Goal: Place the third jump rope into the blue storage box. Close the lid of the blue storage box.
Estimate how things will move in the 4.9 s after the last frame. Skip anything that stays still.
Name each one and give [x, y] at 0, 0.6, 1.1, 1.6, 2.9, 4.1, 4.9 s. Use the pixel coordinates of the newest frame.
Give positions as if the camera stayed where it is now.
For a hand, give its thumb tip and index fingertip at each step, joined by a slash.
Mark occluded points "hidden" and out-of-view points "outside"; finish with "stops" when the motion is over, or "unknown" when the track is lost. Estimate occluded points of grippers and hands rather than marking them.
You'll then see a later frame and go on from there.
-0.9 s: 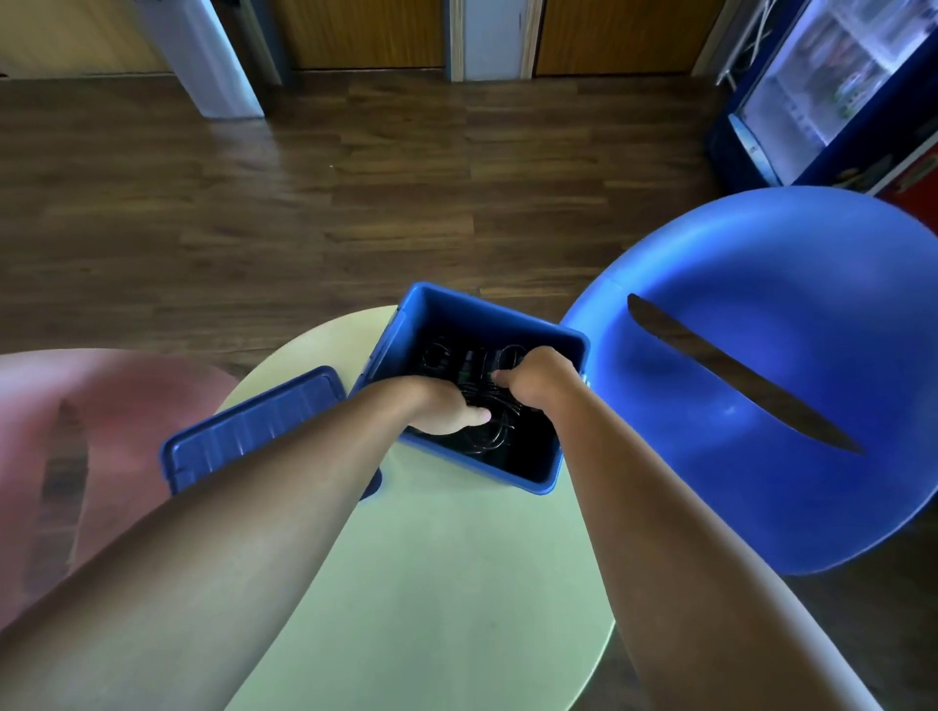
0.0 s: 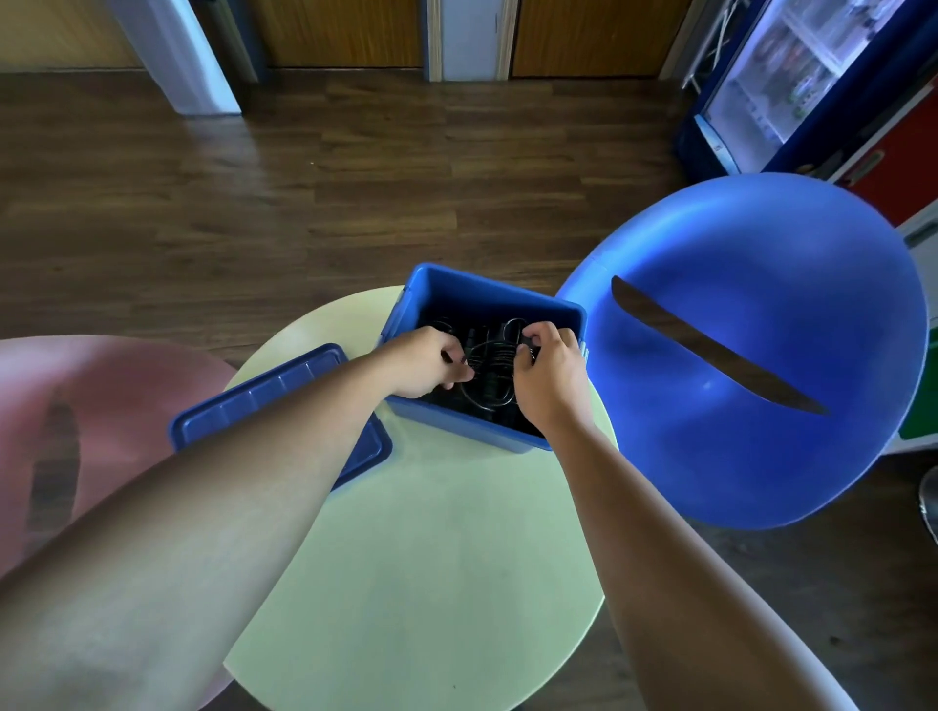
blue box lid with black handle: [271, 408] [271, 408] [271, 408] [271, 408] [277, 447] [241, 283] [479, 341]
left hand: [475, 372]/[459, 375] [453, 390]/[465, 406] [447, 391]/[461, 391] [470, 359]/[464, 351] [284, 416]/[270, 407] [17, 306]/[62, 286] [402, 296]/[407, 268]
right hand: [527, 345]/[525, 332] [478, 400]/[478, 394] [478, 396]/[490, 388] [527, 385]/[529, 391] [373, 446]/[378, 438] [380, 318]/[372, 328] [585, 360]/[584, 342]

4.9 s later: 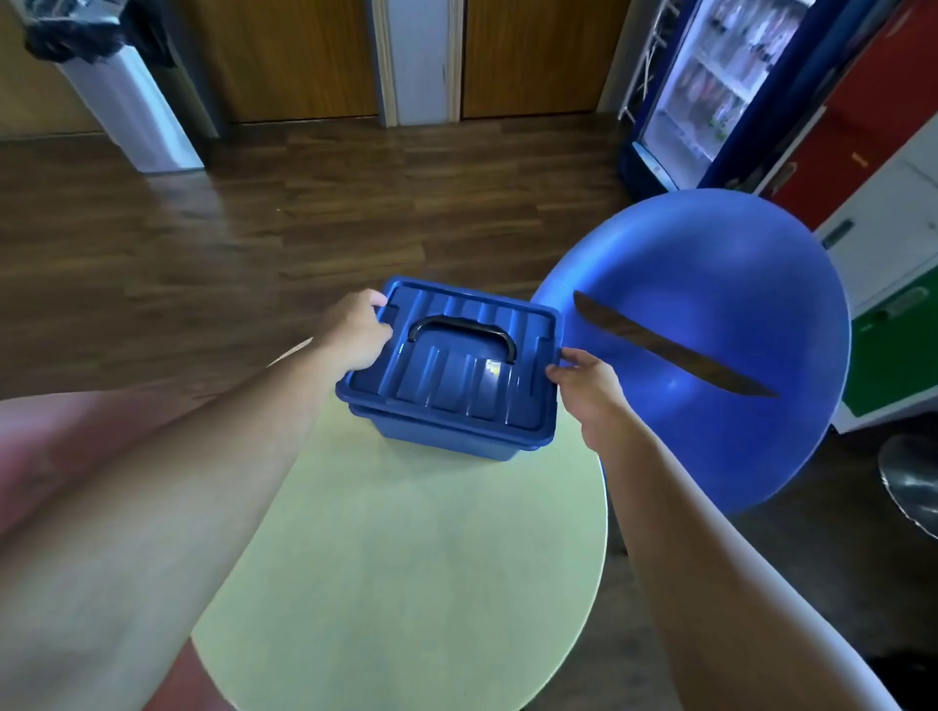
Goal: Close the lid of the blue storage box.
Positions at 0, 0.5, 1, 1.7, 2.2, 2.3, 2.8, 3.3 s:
left hand: [381, 324]/[383, 298] [372, 334]/[382, 310] [380, 339]/[376, 343] [373, 336]/[378, 342] [390, 348]/[366, 337] [392, 350]/[367, 342] [508, 407]/[503, 346] [511, 417]/[510, 348]
right hand: [552, 366]/[550, 350] [537, 382]/[545, 392] [540, 379]/[544, 385] stops

